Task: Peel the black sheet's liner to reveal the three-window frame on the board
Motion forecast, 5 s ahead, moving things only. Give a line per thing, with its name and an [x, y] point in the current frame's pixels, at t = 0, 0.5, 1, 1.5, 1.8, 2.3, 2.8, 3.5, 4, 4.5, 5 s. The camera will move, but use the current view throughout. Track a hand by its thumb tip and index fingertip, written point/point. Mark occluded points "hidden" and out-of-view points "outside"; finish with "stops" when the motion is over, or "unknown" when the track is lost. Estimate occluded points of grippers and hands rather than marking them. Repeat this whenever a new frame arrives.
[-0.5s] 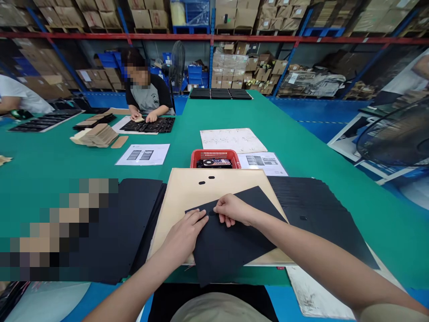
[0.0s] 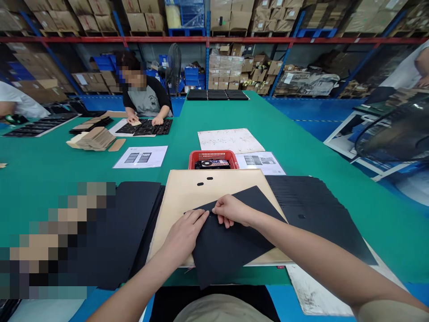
black sheet with oval slot: [231, 233] [231, 233] [231, 233] [231, 233] [231, 233] [231, 233] [231, 233] [232, 232] [229, 219] [232, 218] [247, 217]
small black oval patch: [211, 213] [211, 214] [211, 214] [211, 214] [211, 213] [212, 213] [212, 213] [213, 212] [210, 201] [211, 201] [230, 199]
left hand: [191, 225]/[208, 213] [191, 224]/[207, 215] [191, 224]/[208, 216] [192, 225]/[209, 216] [191, 225]/[208, 216] [192, 225]/[208, 216] [191, 225]/[209, 216] [193, 222]/[213, 212] [200, 215]/[206, 202] [203, 252]/[204, 204] [223, 247]/[228, 202]
right hand: [213, 211]/[217, 217] [214, 210]/[217, 216] [213, 211]/[217, 216] [214, 211]/[217, 217] [214, 211]/[216, 216] [213, 212]/[217, 217] [224, 202]/[221, 207] [230, 205]/[223, 205] [225, 208]/[215, 201] [257, 261]/[253, 231] [299, 218]/[302, 215]

